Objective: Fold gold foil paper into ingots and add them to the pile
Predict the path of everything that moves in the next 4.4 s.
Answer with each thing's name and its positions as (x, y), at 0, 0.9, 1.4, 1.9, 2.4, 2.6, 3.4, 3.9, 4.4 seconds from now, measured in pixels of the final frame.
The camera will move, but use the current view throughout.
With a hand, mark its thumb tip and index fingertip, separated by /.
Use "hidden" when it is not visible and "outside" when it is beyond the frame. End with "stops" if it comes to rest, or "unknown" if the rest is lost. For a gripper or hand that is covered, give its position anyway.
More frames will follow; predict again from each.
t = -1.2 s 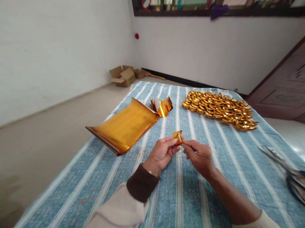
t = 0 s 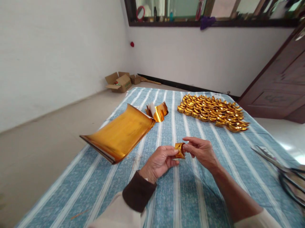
folded gold foil ingot: (180, 150) (181, 153) (180, 152) (180, 153) (178, 154) (178, 153) (178, 154) (179, 151) (171, 141)
left hand: (179, 152)/(182, 150) (181, 154)/(182, 154) (181, 153)/(184, 151) (181, 154)/(184, 150) (178, 150)/(182, 149) (178, 150)/(181, 149) (176, 149)/(180, 148) (176, 148)/(179, 147) (169, 141)/(168, 141)
right hand: (183, 145)/(182, 140) (183, 147)/(182, 148) (184, 146)/(182, 148) (183, 146)/(182, 147) (182, 148)/(180, 149) (182, 148)/(181, 149) (181, 148)/(180, 148) (184, 144)/(182, 143) (177, 146)/(178, 145)

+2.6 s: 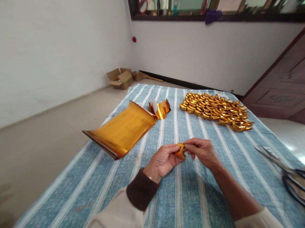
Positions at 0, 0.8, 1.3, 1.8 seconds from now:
folded gold foil ingot: (181, 151) (180, 151) (181, 149) (173, 139)
left hand: (180, 148)/(184, 147) (178, 146)/(182, 146) (178, 146)/(181, 145) (171, 138)/(170, 139)
right hand: (184, 145)/(183, 146) (184, 145)/(182, 146) (186, 141)/(184, 140) (180, 143)/(180, 142)

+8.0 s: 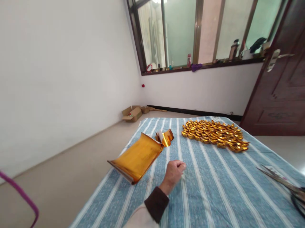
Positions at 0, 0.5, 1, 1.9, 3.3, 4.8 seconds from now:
small white-backed gold foil sheet: (167, 137) (167, 137) (169, 135) (189, 181) (189, 178) (188, 165)
left hand: (182, 165)/(185, 168) (164, 138)/(163, 135) (164, 131)/(165, 134) (183, 172)/(182, 171) (178, 169)/(179, 168) (179, 161)/(179, 159)

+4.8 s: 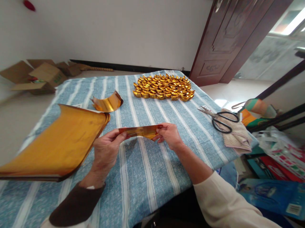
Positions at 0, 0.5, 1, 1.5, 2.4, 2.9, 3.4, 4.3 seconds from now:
small white-backed gold foil sheet: (141, 132) (142, 129) (145, 134) (148, 134) (148, 133) (147, 131) stops
left hand: (128, 133)/(128, 130) (131, 134)/(131, 133) (131, 143)/(135, 140) (137, 145)/(138, 143) (141, 145)/(138, 142) (139, 144)/(137, 138) stops
right hand: (155, 130)/(153, 129) (156, 128)/(156, 124) (163, 135)/(155, 133) (166, 136)/(159, 136) (173, 149)/(166, 143) (220, 184)/(217, 179) (220, 181)/(215, 169) (220, 180)/(218, 167)

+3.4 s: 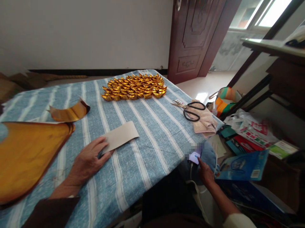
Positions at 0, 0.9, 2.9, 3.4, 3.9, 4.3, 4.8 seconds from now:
right hand: (202, 169)/(197, 158) (202, 167)/(200, 156) (201, 153)/(200, 147) (205, 160)/(201, 152) (204, 163)/(199, 154) (203, 162)/(199, 154) (205, 164)/(200, 158)

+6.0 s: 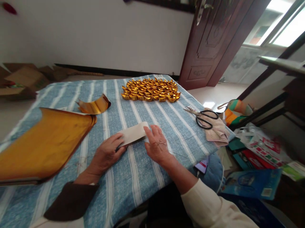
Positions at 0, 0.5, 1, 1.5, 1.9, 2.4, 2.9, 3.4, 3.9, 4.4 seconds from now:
small white-backed gold foil sheet: (133, 134) (133, 135) (132, 135) (127, 134) (129, 132) (129, 134) (129, 138) (129, 137) (127, 139) (130, 139)
left hand: (124, 146)/(125, 143) (123, 147)/(127, 141) (123, 147)/(127, 141) (120, 143)/(122, 141) (118, 141)/(120, 138) (118, 141)/(121, 139) (117, 145)/(122, 143) (117, 144)/(121, 144) (134, 155)/(137, 145) (142, 159)/(138, 144)
right hand: (148, 141)/(143, 129) (147, 137)/(141, 136) (143, 139)/(140, 141) (138, 136)/(132, 136) (137, 131)/(134, 129) (137, 131)/(136, 131) (142, 136)/(141, 137) (141, 135)/(141, 139) (141, 135)/(139, 137) (142, 133)/(140, 130)

